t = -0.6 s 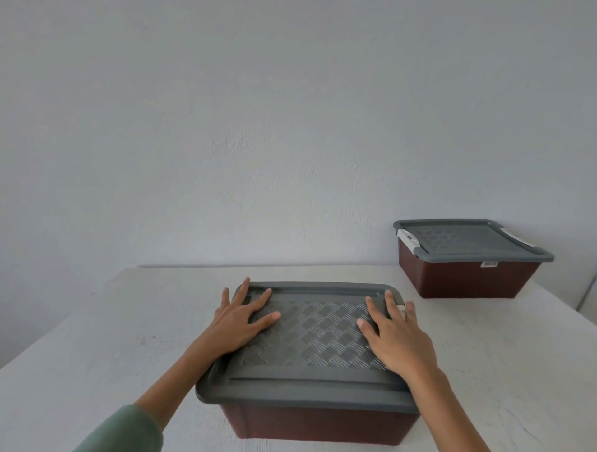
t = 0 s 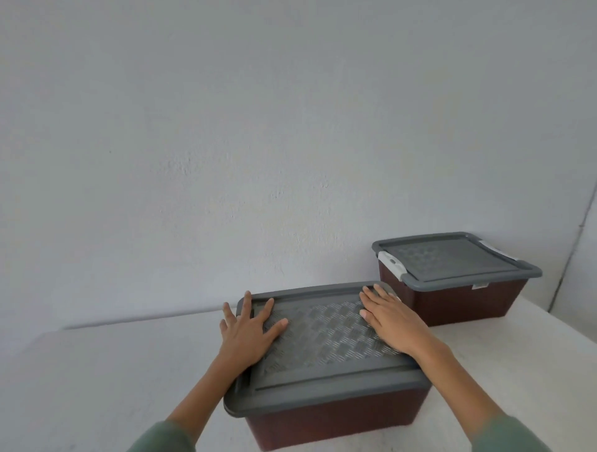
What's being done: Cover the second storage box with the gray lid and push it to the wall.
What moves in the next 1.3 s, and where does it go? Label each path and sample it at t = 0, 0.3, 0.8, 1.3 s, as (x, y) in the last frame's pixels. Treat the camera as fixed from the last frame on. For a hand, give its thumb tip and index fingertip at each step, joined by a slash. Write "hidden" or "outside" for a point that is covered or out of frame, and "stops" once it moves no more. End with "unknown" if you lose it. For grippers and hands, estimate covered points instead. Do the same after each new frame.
maroon storage box with gray lid: (326, 359) (330, 323) (326, 293) (327, 291)
left hand: (284, 318)/(269, 293) (293, 289)/(281, 269) (293, 267)/(282, 253) (292, 265)/(282, 251)
right hand: (361, 307)/(360, 287) (359, 280)/(357, 264) (350, 258)/(345, 249) (351, 257)/(346, 248)

